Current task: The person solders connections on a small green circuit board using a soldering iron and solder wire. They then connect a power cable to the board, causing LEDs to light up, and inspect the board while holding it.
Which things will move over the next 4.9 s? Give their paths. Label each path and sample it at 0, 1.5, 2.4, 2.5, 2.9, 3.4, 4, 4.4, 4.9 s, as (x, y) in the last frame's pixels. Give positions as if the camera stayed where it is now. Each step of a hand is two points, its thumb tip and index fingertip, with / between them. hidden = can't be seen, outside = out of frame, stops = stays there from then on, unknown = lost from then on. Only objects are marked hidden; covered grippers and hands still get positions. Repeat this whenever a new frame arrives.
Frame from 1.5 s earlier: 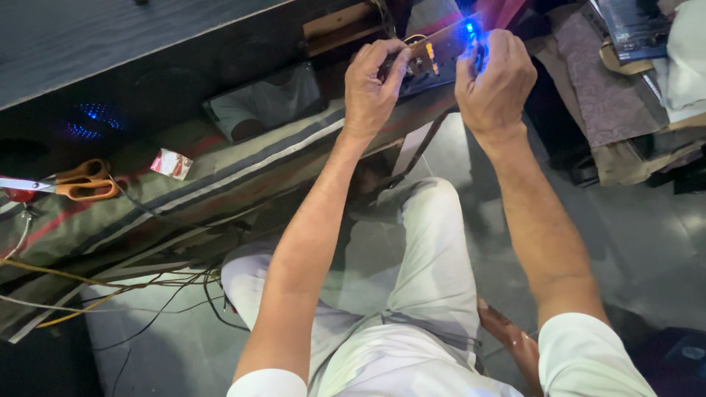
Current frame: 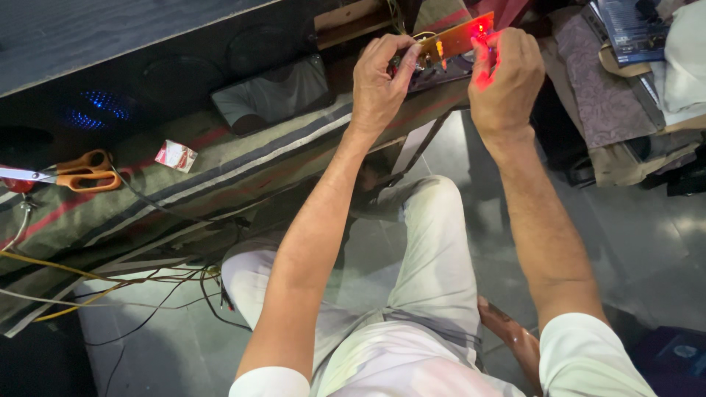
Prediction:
small green circuit board with LEDs and wires: (452, 42) (449, 42) (451, 41) (452, 42) (453, 42) (449, 46) (446, 57) (448, 72) (449, 75)
left hand: (416, 49)/(412, 46) (417, 53)/(413, 50) (415, 53)/(411, 48) (415, 53)/(411, 48) (417, 51)/(413, 49) (412, 47)/(409, 46) (407, 52)/(410, 49) (410, 60)/(411, 64) (413, 68)/(413, 66)
right hand: (481, 47)/(493, 53) (429, 69)/(435, 67) (423, 66)/(433, 72) (422, 69)/(434, 67) (425, 67)/(433, 65) (461, 77)/(461, 84) (507, 58)/(494, 55) (496, 61)/(473, 64) (483, 85)/(488, 63)

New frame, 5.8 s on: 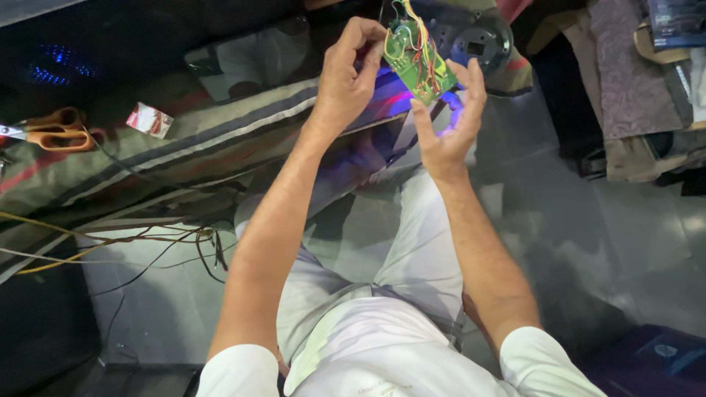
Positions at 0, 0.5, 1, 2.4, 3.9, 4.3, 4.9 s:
left hand: (383, 45)/(381, 38) (378, 49)/(375, 38) (370, 46)/(368, 36) (375, 49)/(367, 27) (374, 47)/(368, 30) (374, 46)/(367, 26) (379, 48)/(371, 24)
right hand: (415, 103)/(474, 63) (410, 103)/(472, 66) (400, 108)/(471, 74) (398, 107)/(465, 72) (403, 109)/(460, 81) (403, 111)/(459, 82) (408, 111)/(459, 85)

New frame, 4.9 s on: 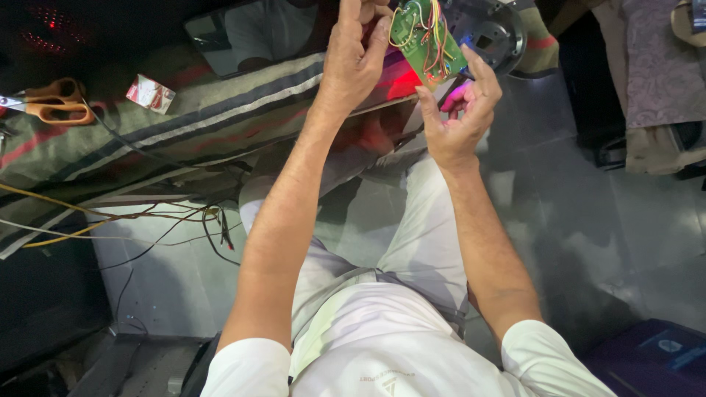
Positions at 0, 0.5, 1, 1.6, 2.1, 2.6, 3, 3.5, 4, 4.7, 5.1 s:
small green circuit board with LEDs and wires: (427, 43) (430, 47) (431, 45) (436, 35) (435, 33) (435, 32) (433, 32) (435, 33) (440, 34) (433, 39) (431, 39)
left hand: (388, 21)/outside (390, 21)/outside (384, 15)/outside (405, 29)/(400, 23) (413, 33)/(402, 29) (414, 36)/(403, 32) (408, 31)/(402, 32) (413, 34)/(401, 34) (411, 36)/(405, 17) (400, 42)/(400, 20) (396, 42)/(396, 26)
right hand: (418, 91)/(475, 63) (422, 91)/(481, 64) (430, 92)/(489, 63) (479, 63)/(502, 39) (477, 64)/(498, 40) (477, 64)/(496, 41) (474, 65)/(493, 43) (475, 67)/(498, 43) (457, 80)/(505, 41) (439, 84)/(496, 45) (441, 85)/(498, 43)

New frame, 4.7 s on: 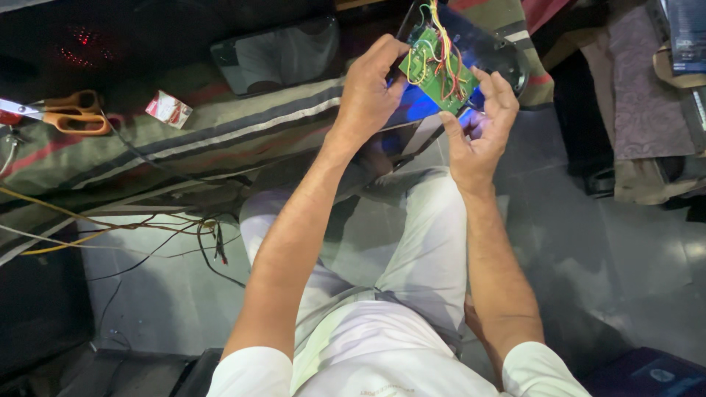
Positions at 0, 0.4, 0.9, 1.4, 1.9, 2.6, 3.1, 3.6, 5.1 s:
right hand: (442, 111)/(494, 79) (444, 112)/(496, 77) (436, 115)/(495, 82) (430, 115)/(494, 81) (429, 116)/(494, 82) (434, 116)/(476, 97) (438, 116)/(471, 103) (438, 117)/(470, 105) (438, 118)/(493, 91)

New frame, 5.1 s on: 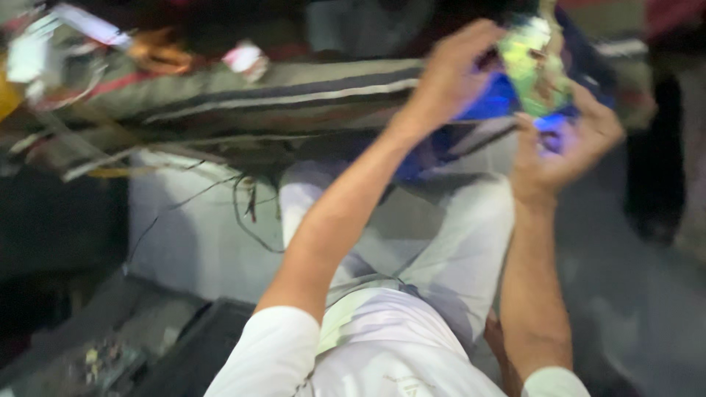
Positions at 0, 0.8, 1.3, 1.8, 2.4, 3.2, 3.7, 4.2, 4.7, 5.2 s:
small green circuit board with LEDs and wires: (534, 68) (532, 71) (531, 74) (530, 74) (520, 76) (520, 76) (520, 76) (520, 76) (520, 76) (527, 77)
yellow soldering iron: hidden hidden hidden hidden hidden hidden hidden hidden (539, 195) (665, 102)
left hand: (503, 64)/(507, 38) (508, 65)/(509, 45) (502, 71)/(510, 50) (500, 71)/(510, 48) (330, 57)/(298, 25) (211, 108)/(185, 93) unknown
right hand: (516, 118)/(586, 100) (522, 115)/(591, 98) (517, 118)/(590, 99) (518, 118)/(593, 98) (454, 129)/(478, 123) (412, 73)/(439, 32) (408, 73)/(423, 41) (342, 142)/(354, 112) (520, 193)/(538, 177) (676, 99)/(702, 83)

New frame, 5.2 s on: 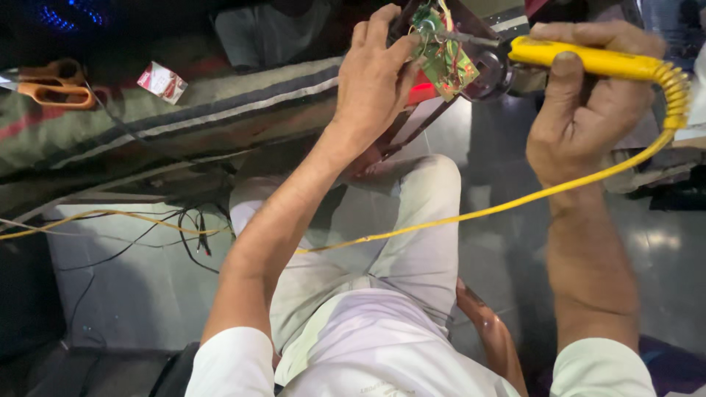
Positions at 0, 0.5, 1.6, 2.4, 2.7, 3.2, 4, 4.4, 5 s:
small green circuit board with LEDs and wires: (443, 55) (440, 51) (439, 51) (410, 54) stops
yellow soldering iron: (552, 54) (528, 34) (524, 33) (299, 165) outside outside outside outside hidden
left hand: (416, 63)/(418, 39) (415, 58)/(416, 40) (415, 62)/(414, 42) (269, 161)/(269, 151) (160, 271)/(157, 264) (150, 330)/(145, 324) (152, 268)/(136, 265) (275, 147)/(250, 116) (633, 8)/outside
right hand: (558, 50)/(573, 34) (519, 27)/(527, 22) (524, 30)/(527, 24) (321, 171)/(333, 149) (99, 217)/(74, 219) outside outside (322, 83)/(313, 65) (612, 33)/outside

